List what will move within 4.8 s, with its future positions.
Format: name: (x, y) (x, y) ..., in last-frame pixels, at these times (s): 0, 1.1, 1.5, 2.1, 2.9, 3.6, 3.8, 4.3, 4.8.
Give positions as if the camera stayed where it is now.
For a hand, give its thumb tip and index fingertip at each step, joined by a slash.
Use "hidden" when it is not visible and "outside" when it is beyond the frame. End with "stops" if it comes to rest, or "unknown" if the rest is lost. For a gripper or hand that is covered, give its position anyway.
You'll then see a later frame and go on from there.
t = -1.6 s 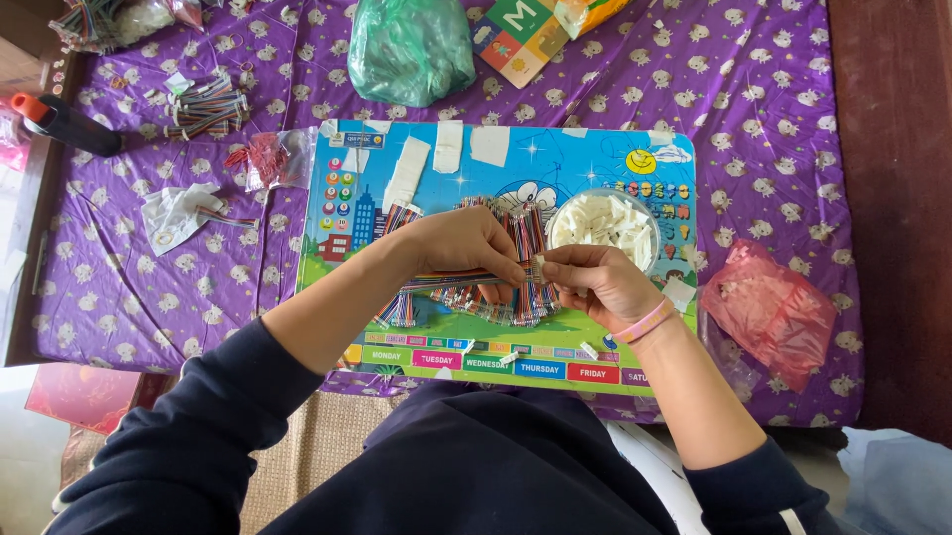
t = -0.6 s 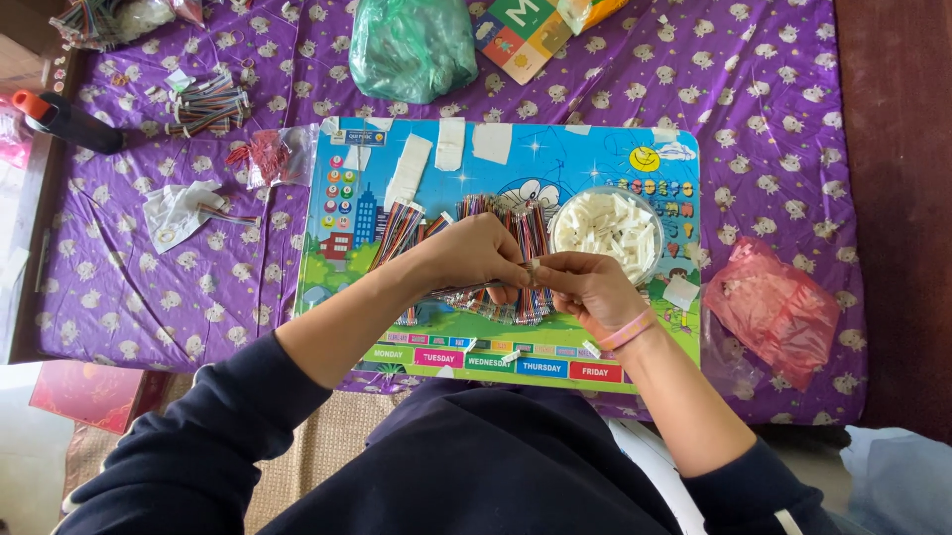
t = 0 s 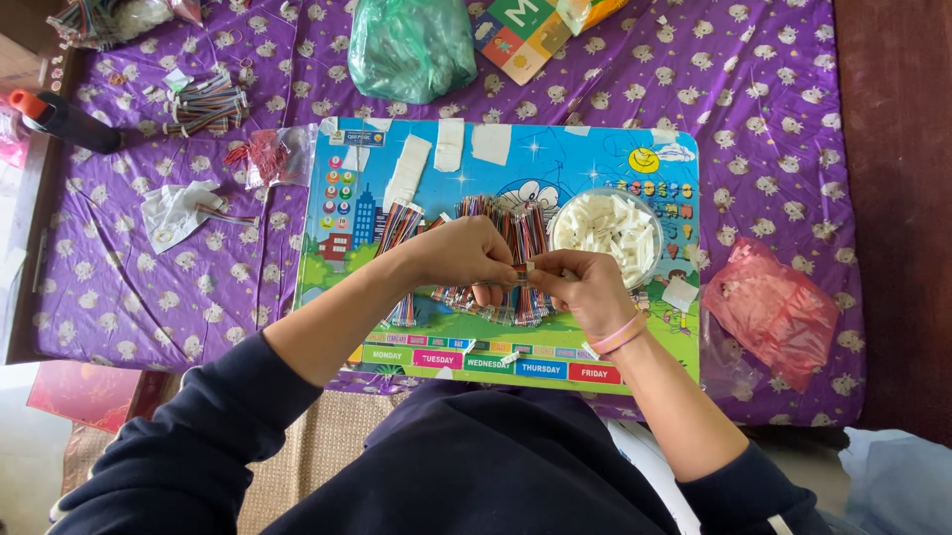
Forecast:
multicolored wire bundle: (464, 276) (393, 254) hidden hidden hidden hidden hidden hidden hidden
multicolored wire bundle: hidden hidden (543, 266) (530, 221) (547, 183) (516, 211) (512, 223) (510, 286) (511, 296)
left hand: (514, 278)/(518, 292) (416, 228)/(417, 222) (506, 279)/(509, 273) (532, 262)/(556, 265) (555, 250)/(561, 281) (527, 204)/(542, 217) (519, 185)/(534, 197) (555, 236)/(558, 249) (551, 252)/(546, 261)
right hand: (527, 277)/(527, 266) (529, 295)/(558, 302) (543, 304)/(564, 300) (548, 266)/(551, 281) (548, 268)/(544, 286) (535, 278)/(553, 309) (529, 288)/(531, 311) (551, 208)/(555, 240) (555, 216)/(565, 254)

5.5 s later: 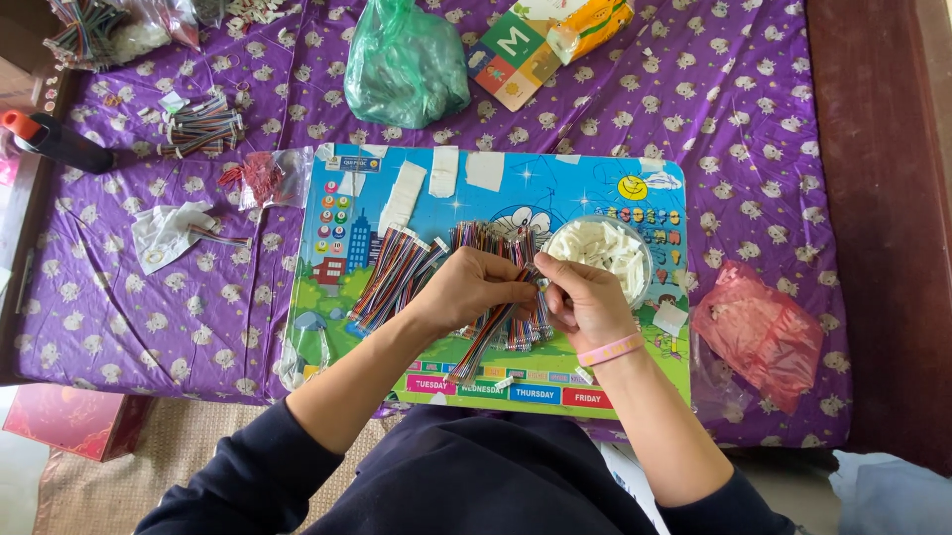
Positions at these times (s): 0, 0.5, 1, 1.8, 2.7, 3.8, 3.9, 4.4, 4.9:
multicolored wire bundle: (489, 327) (487, 331) (487, 329) (487, 328) (470, 331) (465, 331) (464, 331) (461, 317) (460, 315)
small white plastic connector: hidden hidden hidden hidden (530, 285) (517, 301) (519, 299) (535, 301) (533, 300)
left hand: (536, 292)/(531, 298) (533, 291)/(529, 295) (530, 289)/(526, 295) (539, 279)/(545, 286) (520, 308)/(523, 314) (521, 332)/(523, 338) (523, 332)/(524, 338) (516, 316)/(517, 323) (514, 315)/(513, 320)
right hand: (537, 257)/(532, 277) (531, 251)/(536, 295) (535, 250)/(540, 298) (536, 250)/(522, 269) (538, 284)/(531, 269) (524, 308)/(516, 303) (527, 307)/(519, 302) (543, 307)/(530, 293) (543, 306)/(531, 291)

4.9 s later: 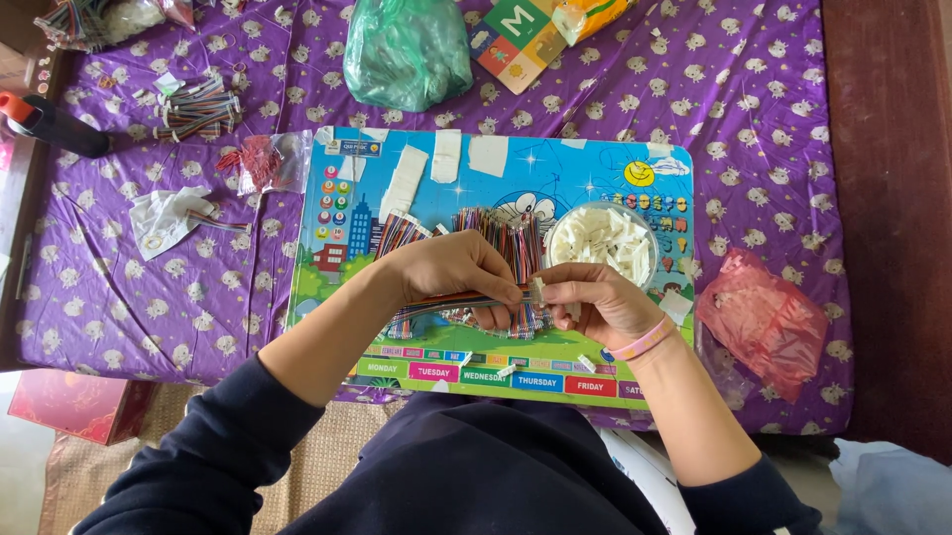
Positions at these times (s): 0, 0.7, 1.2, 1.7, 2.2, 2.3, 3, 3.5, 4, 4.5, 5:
multicolored wire bundle: (464, 303) (463, 303) (465, 306) (461, 306) (461, 307) (461, 306) (471, 290) (429, 274) hidden hidden hidden
multicolored wire bundle: hidden hidden hidden hidden hidden hidden hidden hidden (532, 270) (541, 221) (522, 239)
small white plastic connector: (538, 288) (539, 289) (536, 288) (533, 296) (531, 300) (530, 299) (540, 285) (482, 242) hidden hidden hidden
left hand: (520, 304)/(518, 309) (521, 306)/(522, 311) (524, 307)/(520, 312) (512, 305)/(512, 321) (509, 309)/(509, 325) (510, 307)/(510, 323) (525, 299)/(510, 288) (472, 260)/(461, 258) (487, 288)/(484, 285) (539, 284)/(547, 293) (541, 267)/(542, 284)
right hand: (549, 294)/(536, 279) (550, 295)/(538, 280) (542, 297)/(533, 285) (532, 301)/(532, 293) (527, 308)/(528, 297) (524, 306)/(527, 295) (540, 291)/(540, 284) (553, 278)/(555, 300) (523, 300)/(535, 314) (529, 298)/(532, 310) (525, 315)/(539, 333)

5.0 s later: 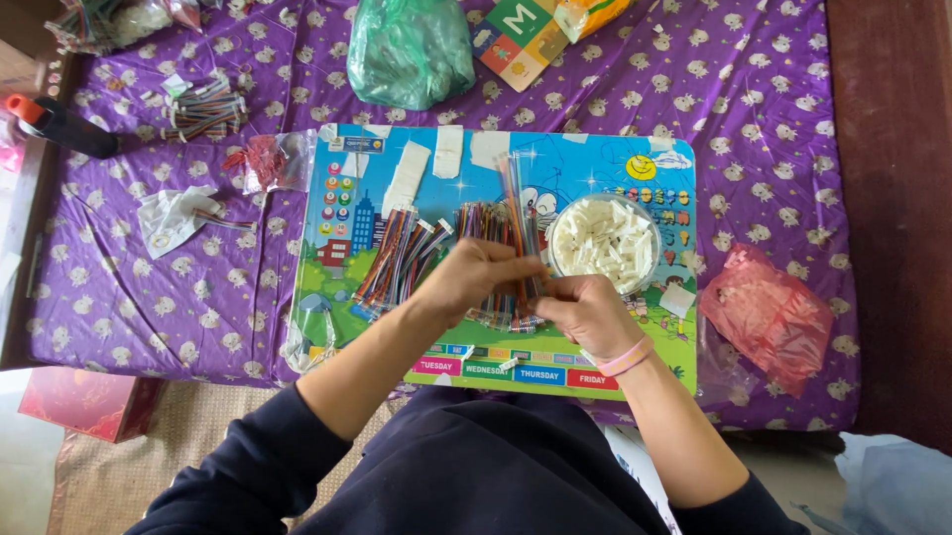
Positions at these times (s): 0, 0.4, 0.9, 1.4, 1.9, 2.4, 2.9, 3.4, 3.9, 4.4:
multicolored wire bundle: (522, 230) (506, 256) (508, 318) (502, 312) (499, 315) (494, 308) (488, 313) (486, 307) (476, 297) (479, 310)
left hand: (541, 259)/(542, 276) (507, 205)/(518, 217) (556, 278)/(550, 292) (548, 273)/(543, 282) (546, 277)/(542, 286) (544, 272)/(537, 280) (549, 276)/(541, 285) (545, 264)/(543, 272) (523, 254)/(528, 260) (529, 279)/(532, 286)
right hand: (526, 307)/(539, 325) (521, 322)/(523, 335) (552, 241)/(550, 263) (555, 241)/(554, 284) (541, 233)/(553, 281) (550, 232)/(561, 300) (543, 233)/(542, 284) (545, 221)/(555, 288) (564, 267)/(548, 244) (559, 262)/(541, 249)

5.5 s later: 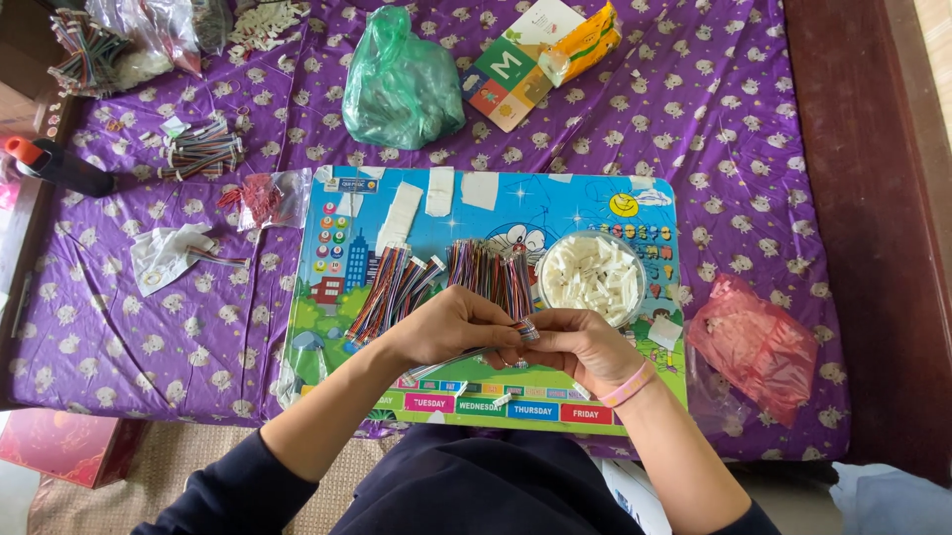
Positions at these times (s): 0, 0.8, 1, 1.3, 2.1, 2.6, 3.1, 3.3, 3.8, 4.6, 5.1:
multicolored wire bundle: (464, 354) (456, 348) (456, 347) (455, 346) (457, 349) (461, 342) (457, 352) (457, 349) (457, 343) (466, 335) (467, 332)
small white plastic connector: hidden (532, 335) (530, 336) (528, 334) (530, 339) (529, 330) (529, 333) (529, 332) (523, 323) (531, 322) (536, 316)
left hand: (520, 338)/(522, 347) (514, 349)/(515, 351) (512, 352)/(515, 353) (511, 348)/(512, 352) (513, 345)/(513, 352) (510, 340)/(512, 356) (514, 341)/(516, 353) (514, 341)/(517, 349) (515, 335)/(513, 350) (505, 300)/(507, 319) (509, 320)/(510, 329)
right hand: (526, 337)/(519, 325) (542, 337)/(531, 327) (541, 340)/(530, 329) (538, 338)/(529, 330) (534, 344)/(530, 337) (535, 335)/(532, 329) (532, 339)/(528, 332) (533, 340)/(527, 333) (525, 331)/(520, 324) (534, 322)/(528, 320) (540, 320)/(535, 316)

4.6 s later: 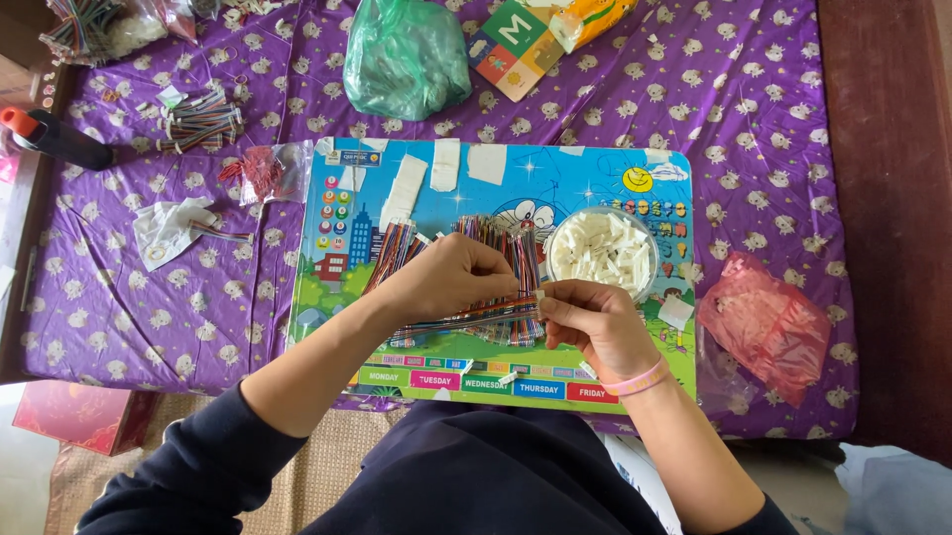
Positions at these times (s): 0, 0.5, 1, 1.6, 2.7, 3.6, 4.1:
multicolored wire bundle: (473, 315) (474, 312) (463, 292) (458, 301) (454, 306) (455, 306) (468, 302)
left hand: (513, 280)/(516, 299) (517, 301)/(518, 310) (528, 301)/(508, 302) (531, 298)/(517, 295) (523, 302)/(511, 303) (530, 299)/(515, 299) (521, 300)/(521, 326)

